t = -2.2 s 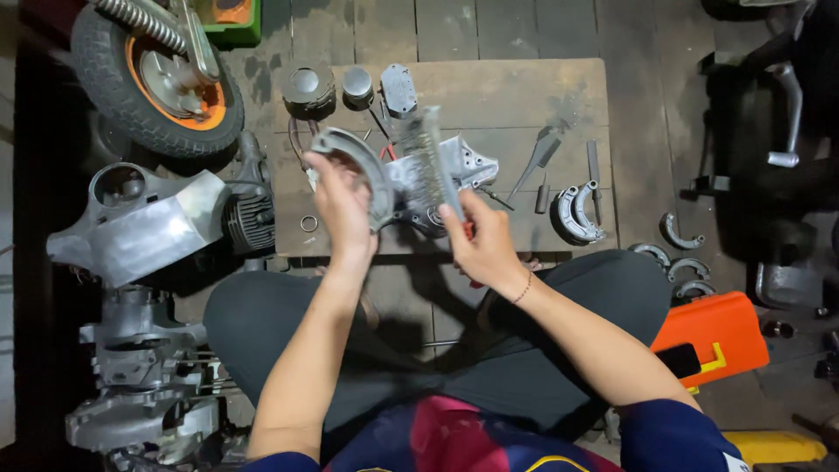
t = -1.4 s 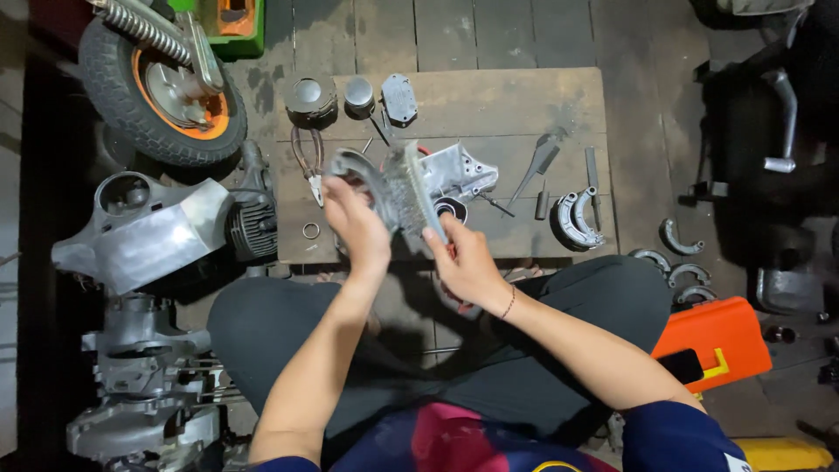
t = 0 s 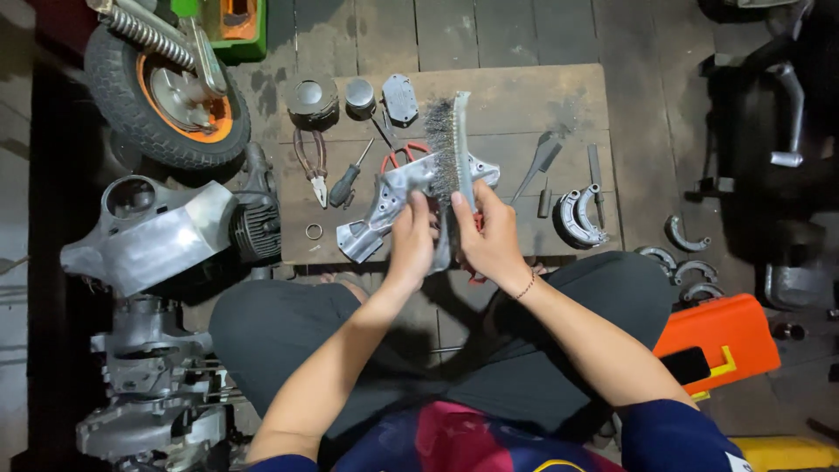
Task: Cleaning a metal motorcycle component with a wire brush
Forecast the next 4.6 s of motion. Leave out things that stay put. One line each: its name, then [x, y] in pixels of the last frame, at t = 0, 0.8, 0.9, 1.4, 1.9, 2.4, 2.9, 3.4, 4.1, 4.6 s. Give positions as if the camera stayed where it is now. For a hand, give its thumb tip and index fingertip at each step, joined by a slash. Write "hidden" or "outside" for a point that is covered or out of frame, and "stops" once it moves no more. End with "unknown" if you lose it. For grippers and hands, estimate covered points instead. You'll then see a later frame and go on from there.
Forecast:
curved metal brake shoe: [442, 233] [381, 173] [384, 174] [428, 207] [403, 191] [445, 220] [444, 224] [433, 213] [429, 208] [390, 188]
wire brush: [456, 168] [440, 174] [427, 186] [456, 168] [438, 181] [469, 158] [465, 158] [456, 166] [457, 168] [427, 192]
left hand: [415, 190]/[440, 206] [322, 169]/[355, 153] [322, 164]/[359, 147] [388, 184]/[414, 197] [368, 177]/[389, 180] [408, 197]/[432, 211] [411, 195]/[432, 209] [397, 189]/[419, 202] [396, 177]/[420, 195] [344, 167]/[376, 182]
right hand: [462, 194]/[464, 212] [450, 209]/[456, 227] [442, 218]/[451, 231] [458, 201]/[462, 217] [441, 212]/[445, 224] [467, 191]/[467, 208] [466, 190]/[469, 208] [461, 199]/[471, 217] [460, 201]/[467, 216] [436, 221]/[441, 232]

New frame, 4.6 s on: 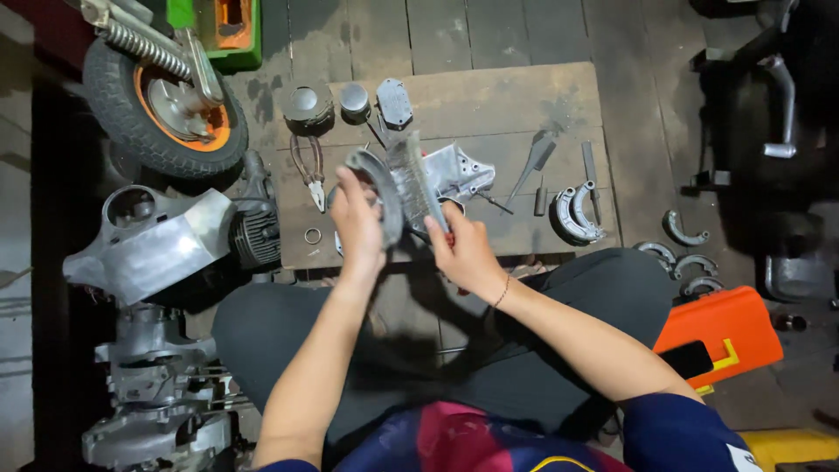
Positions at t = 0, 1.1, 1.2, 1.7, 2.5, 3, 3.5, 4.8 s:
curved metal brake shoe: [385, 190] [412, 205] [419, 207] [391, 193] [377, 182] [378, 191] [404, 200] [393, 195]
wire brush: [422, 193] [432, 176] [444, 171] [426, 189] [440, 172] [417, 203] [427, 192] [426, 193]
left hand: [340, 170]/[371, 185] [373, 171]/[402, 193] [386, 181]/[410, 202] [351, 153]/[387, 176] [323, 169]/[354, 156] [336, 179]/[365, 188] [363, 191]/[388, 199] [354, 181]/[378, 196]
right hand: [431, 222]/[437, 233] [443, 208]/[449, 220] [449, 204]/[458, 219] [434, 218]/[444, 232] [446, 210]/[452, 226] [428, 234]/[437, 247] [435, 223]/[443, 236] [434, 222]/[440, 234]

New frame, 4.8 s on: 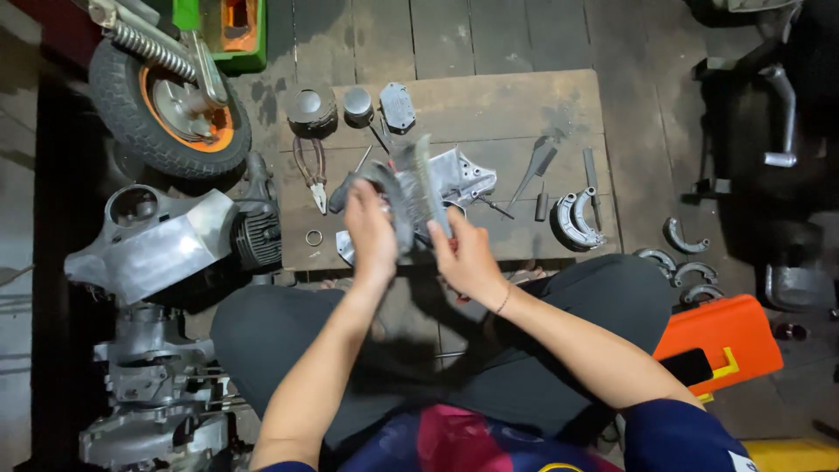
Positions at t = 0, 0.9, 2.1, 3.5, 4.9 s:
curved metal brake shoe: [395, 198] [393, 196] [415, 210] [383, 184] [367, 194]
wire brush: [427, 197] [426, 195] [446, 179] [483, 157] [445, 178]
left hand: [356, 183]/[380, 198] [350, 175]/[375, 188] [378, 183]/[408, 203] [312, 175]/[381, 163] [334, 170]/[394, 151]
right hand: [435, 225]/[440, 237] [434, 226]/[441, 234] [447, 211]/[451, 221] [480, 183]/[473, 200] [449, 212]/[448, 228]

